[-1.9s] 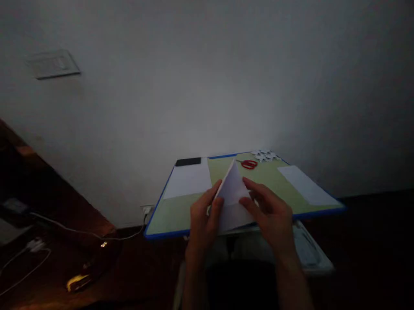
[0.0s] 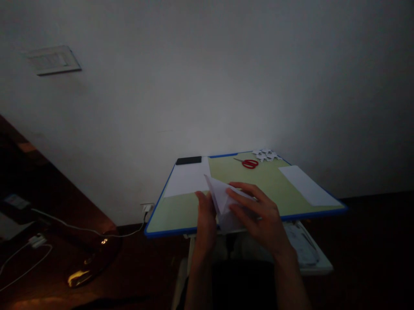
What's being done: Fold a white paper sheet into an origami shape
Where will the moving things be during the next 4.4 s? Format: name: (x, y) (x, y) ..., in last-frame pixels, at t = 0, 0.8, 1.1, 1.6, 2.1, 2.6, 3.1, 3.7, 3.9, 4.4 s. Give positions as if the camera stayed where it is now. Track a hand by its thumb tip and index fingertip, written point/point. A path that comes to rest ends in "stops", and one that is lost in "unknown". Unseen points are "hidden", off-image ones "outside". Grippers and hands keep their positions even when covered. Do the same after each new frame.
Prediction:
folded white paper: (224, 203) (244, 188) (244, 190) (243, 191) (243, 190) (243, 197) (245, 199) (244, 196) (244, 195) (259, 207)
left hand: (199, 189)/(229, 188) (236, 195)/(238, 185) (237, 194)/(235, 186) (234, 193)/(236, 187) (233, 193)/(236, 187) (230, 192)/(231, 187) (230, 192)/(232, 189) (230, 191)/(229, 188) (233, 190)/(233, 188) (247, 202)/(251, 200)
right hand: (232, 206)/(225, 191) (245, 192)/(253, 170) (246, 191)/(252, 169) (246, 191)/(250, 172) (245, 193)/(249, 173) (255, 192)/(251, 184) (255, 194)/(254, 191) (258, 194)/(253, 188) (255, 196)/(252, 187) (266, 202)/(263, 177)

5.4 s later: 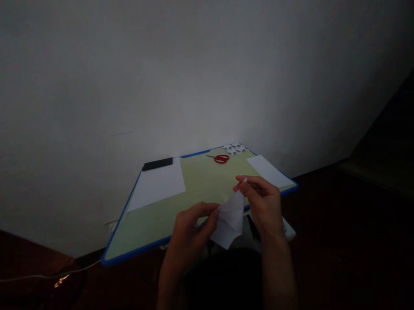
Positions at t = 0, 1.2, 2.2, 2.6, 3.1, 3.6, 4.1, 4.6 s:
folded white paper: (230, 219) (227, 218) (223, 215) (224, 215) (227, 213) stops
left hand: (218, 212)/(227, 212) (214, 210)/(222, 210) (215, 207)/(215, 203) (214, 206)/(215, 202) (218, 208)/(218, 200) (213, 206)/(212, 198) (216, 205)/(213, 193) (220, 207)/(214, 192)
right hand: (239, 182)/(235, 180) (231, 183)/(234, 177) (220, 199)/(225, 174) (225, 189)/(226, 184) (231, 179)/(228, 182) (228, 183)/(226, 182) (228, 179)/(225, 187) (231, 178)/(226, 186)

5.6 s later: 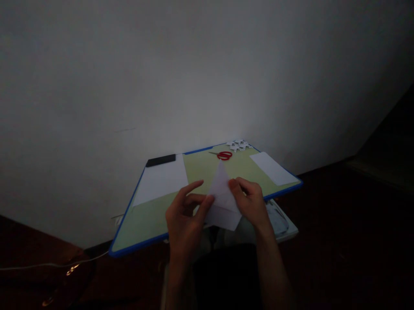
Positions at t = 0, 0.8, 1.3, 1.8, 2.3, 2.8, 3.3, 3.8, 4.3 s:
folded white paper: (223, 201) (223, 200) (222, 201) (227, 212) (221, 202) (215, 214) (215, 212) (219, 216) (217, 219)
left hand: (214, 196)/(203, 182) (215, 195)/(204, 184) (213, 195)/(203, 184) (219, 203)/(212, 185) (212, 197)/(203, 183) (210, 201)/(211, 203) (210, 209)/(213, 214) (210, 215)/(215, 220) (197, 214)/(205, 214)
right hand: (227, 180)/(238, 198) (227, 180)/(238, 200) (226, 181)/(225, 190) (231, 179)/(228, 183) (226, 190)/(224, 182) (215, 201)/(215, 203) (216, 208)/(217, 213) (221, 215)/(224, 219) (224, 213)/(226, 218)

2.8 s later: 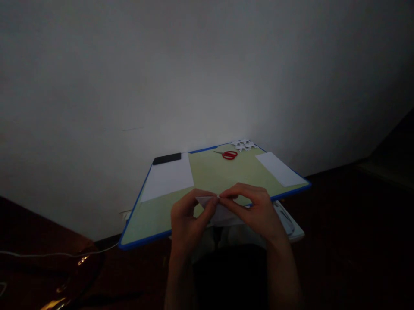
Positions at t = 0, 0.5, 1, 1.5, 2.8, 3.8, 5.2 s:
folded white paper: (220, 212) (220, 211) (224, 214) (222, 218) (216, 216) (201, 211) (206, 202)
left hand: (215, 199)/(216, 201) (215, 207)/(218, 212) (215, 213)/(219, 218) (202, 212)/(210, 212) (205, 198)/(207, 204) (168, 191)/(170, 196) (202, 185)/(198, 184)
right hand: (220, 199)/(220, 201) (221, 207)/(222, 211) (226, 214)/(229, 217) (229, 212)/(231, 217) (225, 202)/(226, 209) (216, 223)/(212, 181) (216, 194)/(216, 183)

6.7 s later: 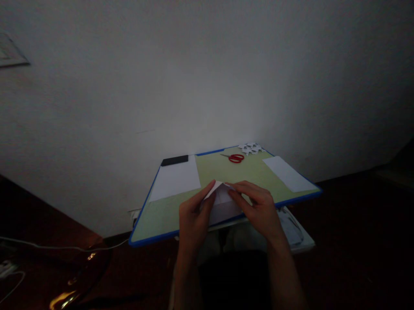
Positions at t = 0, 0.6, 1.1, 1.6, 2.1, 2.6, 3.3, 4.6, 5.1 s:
folded white paper: (223, 201) (222, 199) (222, 200) (224, 192) (225, 193) (226, 192) (225, 191) (220, 188) (222, 190)
left hand: (215, 194)/(215, 184) (213, 196)/(219, 190) (212, 191)/(214, 192) (223, 196)/(221, 188) (226, 196)/(224, 188) (224, 195)/(223, 189) (227, 196)/(225, 189) (216, 192)/(219, 194) (221, 195)/(224, 194)
right hand: (230, 193)/(222, 188) (234, 190)/(225, 181) (233, 198)/(219, 184) (228, 194)/(226, 185) (228, 195)/(227, 189) (229, 194)/(228, 188) (230, 192)/(229, 188) (226, 194)/(228, 194) (228, 194)/(228, 193)

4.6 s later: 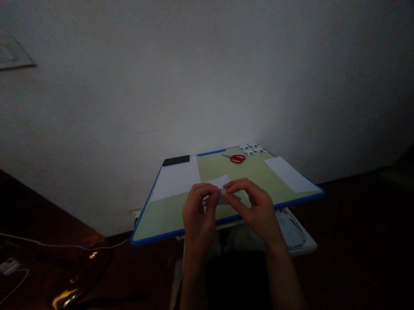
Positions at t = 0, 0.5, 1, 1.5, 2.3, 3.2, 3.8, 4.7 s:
folded white paper: (221, 189) (222, 191) (224, 196) (224, 196) (223, 196) (220, 195) (222, 191) (225, 192)
left hand: (216, 193)/(219, 195) (221, 196)/(224, 195) (223, 197)/(226, 194) (222, 196)/(224, 194) (222, 198)/(223, 200) (222, 197)/(223, 201) (220, 198)/(218, 197) (224, 201)/(223, 201)

